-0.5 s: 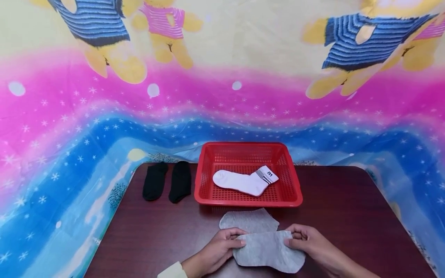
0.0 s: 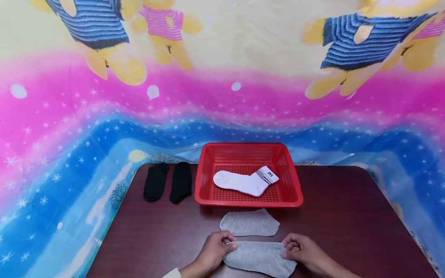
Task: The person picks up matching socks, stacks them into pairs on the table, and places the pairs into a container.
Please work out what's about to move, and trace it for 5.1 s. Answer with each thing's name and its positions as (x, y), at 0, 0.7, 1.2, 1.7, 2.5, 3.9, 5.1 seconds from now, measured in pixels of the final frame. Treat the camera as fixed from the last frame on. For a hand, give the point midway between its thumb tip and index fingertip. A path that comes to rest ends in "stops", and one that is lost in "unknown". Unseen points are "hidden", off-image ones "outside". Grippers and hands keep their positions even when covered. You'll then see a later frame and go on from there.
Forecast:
gray ankle sock: (259, 258) (258, 259) (259, 259) (257, 243) (251, 225) (249, 225) (251, 233)
gray ankle sock: (250, 223) (250, 223) (250, 223) (250, 223) hidden (249, 230) (251, 237)
left hand: (240, 247) (233, 254) (232, 252) (230, 234) (227, 219) (231, 221) (234, 229)
right hand: (286, 253) (286, 256) (286, 255) (284, 240) (276, 216) (270, 218) (275, 229)

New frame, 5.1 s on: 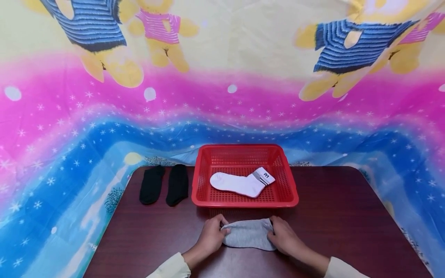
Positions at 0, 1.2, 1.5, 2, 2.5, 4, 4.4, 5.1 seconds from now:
gray ankle sock: (248, 234) (250, 230) (250, 218) (249, 198) (247, 175) (244, 179) stops
gray ankle sock: (248, 237) (250, 234) (250, 222) (249, 202) (246, 178) hidden hidden hidden
left hand: (231, 230) (223, 221) (221, 211) (219, 191) (221, 172) (224, 174) (224, 177) (224, 178)
right hand: (272, 229) (278, 225) (279, 213) (276, 191) (271, 167) (264, 176) (267, 179) (267, 179)

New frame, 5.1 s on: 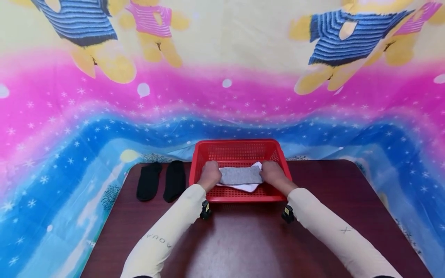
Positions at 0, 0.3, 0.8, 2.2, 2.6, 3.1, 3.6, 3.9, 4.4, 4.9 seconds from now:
black ankle sock: (175, 181) (175, 181) (175, 181) (175, 178) (174, 180) (178, 195) (182, 209) (184, 208) (188, 217) (189, 217)
left hand: (221, 174) (222, 171) (204, 179) (172, 198) (173, 201) (183, 217) (202, 229) (205, 222) (169, 203) (169, 197)
right hand: (264, 174) (262, 173) (254, 179) (288, 201) (289, 202) (288, 202) (287, 201) (280, 202) (234, 228) (207, 221)

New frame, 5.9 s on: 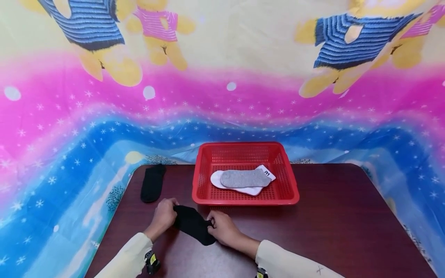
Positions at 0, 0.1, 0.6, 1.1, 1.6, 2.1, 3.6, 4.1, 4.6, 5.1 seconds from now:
black ankle sock: (193, 224) (196, 226) (213, 234) (232, 235) (245, 235) (252, 232) (249, 225) stops
left hand: (176, 211) (178, 214) (197, 221) (212, 224) (224, 227) (229, 228) (226, 225) (226, 226) (215, 222) (180, 206)
right hand: (211, 227) (213, 227) (231, 231) (253, 230) (268, 229) (274, 223) (270, 219) (270, 219) (273, 222) (283, 218)

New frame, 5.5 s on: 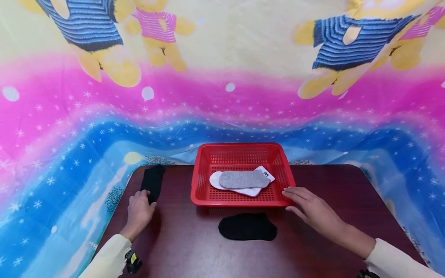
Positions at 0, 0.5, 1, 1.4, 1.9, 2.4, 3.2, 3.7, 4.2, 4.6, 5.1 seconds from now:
black ankle sock: (152, 182) (152, 181) (152, 184) (153, 194) (164, 210) (176, 224) (186, 229) stops
left hand: (153, 198) (156, 195) (152, 199) (160, 211) (179, 225) (197, 231) (170, 210) (165, 217) (163, 221) stops
right hand: (288, 203) (290, 205) (291, 206) (287, 206) (289, 206) (289, 206) (270, 213) (220, 240) (218, 230) (212, 231) (204, 233)

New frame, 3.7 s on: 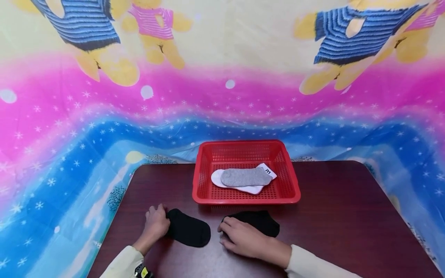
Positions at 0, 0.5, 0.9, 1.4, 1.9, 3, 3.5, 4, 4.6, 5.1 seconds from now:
black ankle sock: (188, 229) (188, 229) (188, 229) (185, 229) (185, 223) (238, 245) (248, 256) (247, 256) (248, 259) (255, 258)
right hand: (222, 238) (220, 228) (215, 229) (206, 232) (206, 224) (266, 247) (275, 256) (274, 256) (261, 255) (258, 254)

